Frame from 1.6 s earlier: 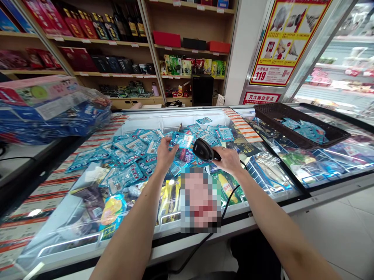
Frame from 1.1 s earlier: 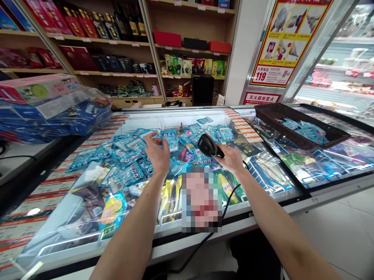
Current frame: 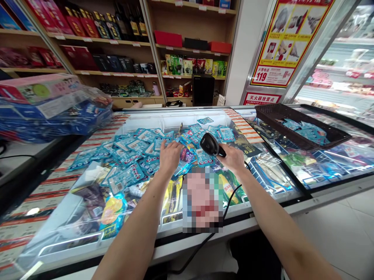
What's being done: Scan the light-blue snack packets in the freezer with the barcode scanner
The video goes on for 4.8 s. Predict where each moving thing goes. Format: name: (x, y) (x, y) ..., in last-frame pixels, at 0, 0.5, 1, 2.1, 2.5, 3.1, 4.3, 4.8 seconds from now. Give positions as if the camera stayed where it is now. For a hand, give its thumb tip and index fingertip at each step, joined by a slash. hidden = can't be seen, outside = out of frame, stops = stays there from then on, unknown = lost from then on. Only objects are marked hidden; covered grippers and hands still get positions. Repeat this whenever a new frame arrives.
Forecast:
black barcode scanner: (210, 144) (211, 144) (210, 145) (203, 153) (203, 152) (213, 142) stops
light-blue snack packet: hidden hidden (190, 144) (186, 140) (186, 140) (166, 140) (172, 134) hidden
left hand: (181, 150)/(187, 148) (202, 160)/(198, 147) (192, 151)/(183, 138) (186, 148)/(179, 138) (186, 148)/(178, 137) (166, 144)/(156, 132) (189, 142)/(187, 135) (191, 140)/(187, 134)
right hand: (219, 153)/(219, 145) (218, 153)/(220, 144) (218, 155)/(218, 146) (214, 160)/(210, 152) (214, 160)/(211, 151) (220, 151)/(222, 143) stops

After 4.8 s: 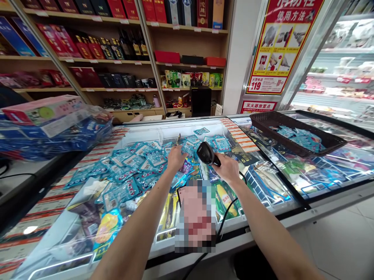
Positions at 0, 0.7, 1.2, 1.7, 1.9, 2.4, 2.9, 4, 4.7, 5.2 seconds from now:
black barcode scanner: (207, 153) (197, 162) (196, 163) (196, 164) (197, 162) (204, 157) (214, 149) (216, 147) (213, 148) (199, 161)
light-blue snack packet: (188, 149) (176, 153) (177, 154) (178, 154) (177, 153) (159, 153) (162, 152) hidden hidden hidden
light-blue snack packet: hidden hidden hidden hidden hidden hidden hidden hidden (194, 146) (179, 153)
left hand: (186, 153)/(182, 146) (174, 160)/(169, 154) (174, 161)/(169, 155) (175, 161)/(170, 155) (174, 161)/(168, 154) (164, 158)/(156, 149) (183, 166)/(185, 160) (196, 154)/(192, 151) (196, 151)/(188, 145) (179, 159)/(177, 152)
right hand: (214, 163)/(215, 154) (208, 170)/(206, 161) (207, 171)/(205, 162) (206, 172)/(204, 163) (209, 170)/(206, 161) (213, 165)/(212, 157) (221, 159)/(223, 151) (221, 158)/(224, 151) (219, 158)/(221, 151) (209, 168)/(207, 159)

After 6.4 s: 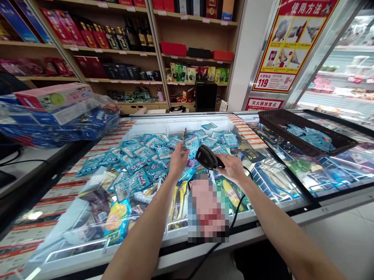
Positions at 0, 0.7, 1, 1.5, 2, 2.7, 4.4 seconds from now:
black barcode scanner: (207, 157) (206, 157) (206, 158) (205, 159) (217, 149) (225, 144) (226, 141)
light-blue snack packet: (192, 145) (193, 144) (192, 144) (192, 145) (186, 143) (173, 145) (173, 146)
left hand: (190, 151)/(187, 144) (190, 151)/(187, 144) (188, 151)/(185, 145) (189, 151)/(186, 146) (184, 148)/(176, 139) (187, 154)/(191, 150) (215, 150)/(208, 153)
right hand: (218, 165)/(215, 156) (217, 165)/(215, 156) (217, 166)/(214, 157) (216, 166)/(213, 158) (224, 158)/(225, 150) (230, 154)/(233, 146) (232, 152)/(234, 145)

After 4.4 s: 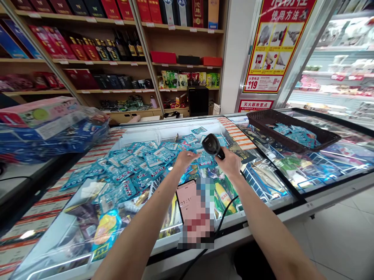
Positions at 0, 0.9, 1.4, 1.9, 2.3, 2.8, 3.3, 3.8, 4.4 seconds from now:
black barcode scanner: (212, 145) (196, 159) (195, 160) (195, 161) (202, 154) (205, 151) stops
light-blue snack packet: hidden (180, 150) (182, 150) (182, 151) (175, 147) (166, 157) hidden hidden hidden
left hand: (201, 155)/(195, 158) (177, 155)/(175, 157) (178, 157)/(177, 158) (179, 156)/(177, 156) (170, 153)/(169, 152) (161, 155)/(154, 147) (170, 160)/(174, 154) (180, 159)/(181, 154) (192, 154)/(186, 145)
right hand: (218, 156)/(220, 149) (207, 168)/(204, 158) (206, 169)/(203, 159) (206, 169)/(203, 159) (210, 163)/(211, 154) stops

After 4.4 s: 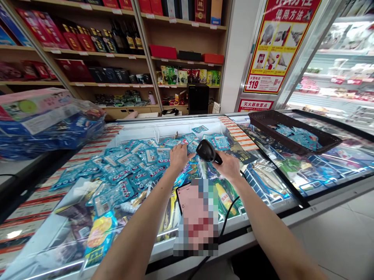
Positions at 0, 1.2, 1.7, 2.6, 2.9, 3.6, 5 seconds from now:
black barcode scanner: (207, 152) (199, 161) (199, 161) (197, 162) (197, 162) (202, 158) (216, 148)
light-blue snack packet: (192, 147) (181, 152) (181, 152) (181, 152) (180, 151) (158, 149) hidden
left hand: (194, 154)/(188, 144) (176, 157)/(174, 151) (176, 157)/(174, 151) (176, 157)/(174, 151) (176, 157)/(174, 151) (159, 154)/(152, 144) (192, 163)/(194, 155)
right hand: (215, 161)/(215, 152) (211, 169)/(207, 159) (210, 169)/(207, 159) (209, 170)/(205, 161) (210, 170)/(205, 161) (212, 167)/(210, 158) (223, 158)/(224, 150)

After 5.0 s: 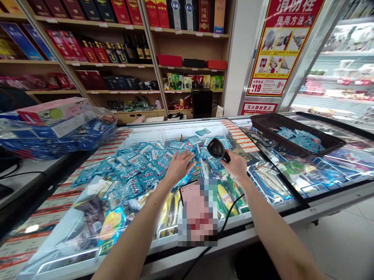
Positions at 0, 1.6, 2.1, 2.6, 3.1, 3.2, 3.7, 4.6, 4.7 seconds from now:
black barcode scanner: (217, 149) (213, 154) (209, 157) (209, 158) (214, 153) stops
light-blue snack packet: hidden (196, 147) (196, 148) (196, 147) (184, 145) (178, 148) hidden hidden hidden
left hand: (194, 164)/(196, 156) (194, 153)/(189, 150) (194, 153)/(190, 151) (194, 154)/(190, 151) (184, 151)/(179, 145) (182, 152)/(176, 146) (188, 157)/(193, 157) (204, 166)/(204, 158) (204, 166)/(203, 158)
right hand: (223, 159)/(224, 151) (222, 163)/(220, 154) (220, 165)/(217, 156) (219, 166)/(216, 157) (222, 162)/(221, 153) stops

